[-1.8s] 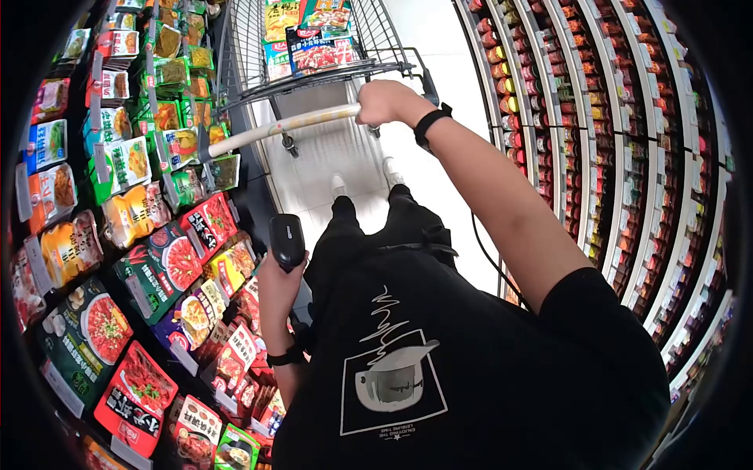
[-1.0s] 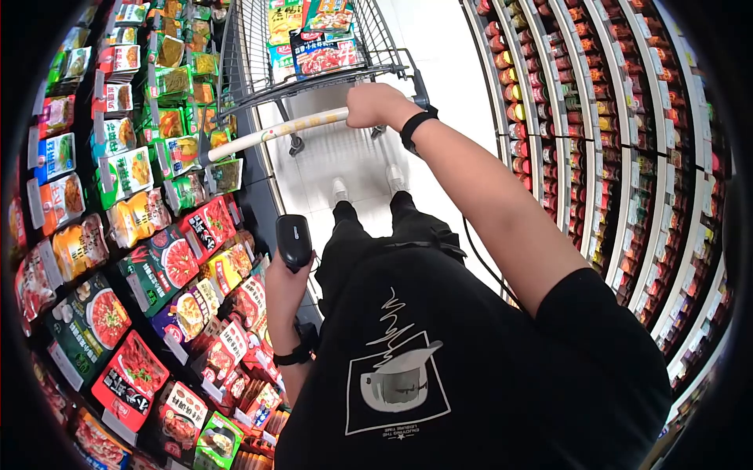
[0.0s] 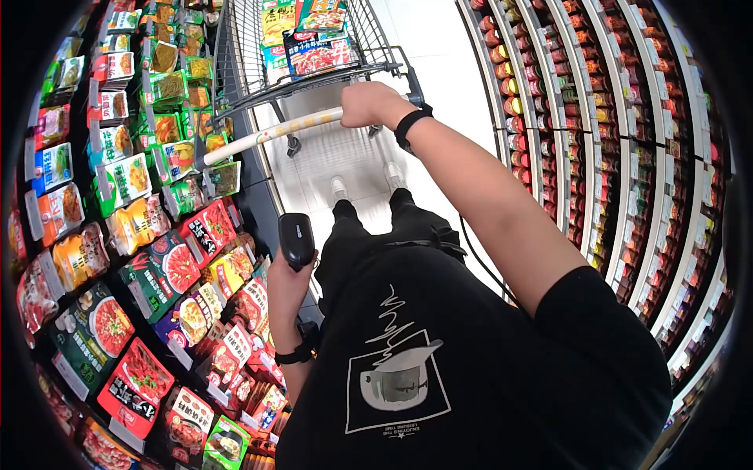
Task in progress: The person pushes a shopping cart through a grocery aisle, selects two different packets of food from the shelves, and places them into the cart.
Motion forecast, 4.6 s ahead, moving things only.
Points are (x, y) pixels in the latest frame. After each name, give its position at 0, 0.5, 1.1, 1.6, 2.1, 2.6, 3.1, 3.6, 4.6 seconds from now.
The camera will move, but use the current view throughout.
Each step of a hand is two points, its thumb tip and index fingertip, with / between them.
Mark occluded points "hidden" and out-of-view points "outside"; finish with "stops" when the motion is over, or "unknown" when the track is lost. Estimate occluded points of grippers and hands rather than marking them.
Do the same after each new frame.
metal shopping cart: (309, 63) (308, 64) (306, 65) (280, 38) (262, 45) (232, 46) (220, 47) (227, 23) (224, 13)
black handheld device: (296, 240) (296, 240) (296, 241) (292, 259) (290, 281) (227, 273) (214, 284) (208, 239) (221, 239)
left hand: (315, 254)/(299, 239) (313, 254)/(298, 241) (314, 255)/(299, 242) (312, 274)/(293, 267) (310, 286)/(295, 284) (242, 281)/(232, 277) (227, 291)/(222, 287) (225, 245)/(217, 246) (241, 244)/(232, 247)
right hand: (355, 117)/(357, 114) (354, 118)/(357, 115) (354, 118)/(355, 115) (348, 115)/(352, 110) (327, 103)/(330, 96) (303, 71)/(308, 65) (295, 65)/(302, 58) (301, 56)/(306, 45) (248, 72)/(250, 58)

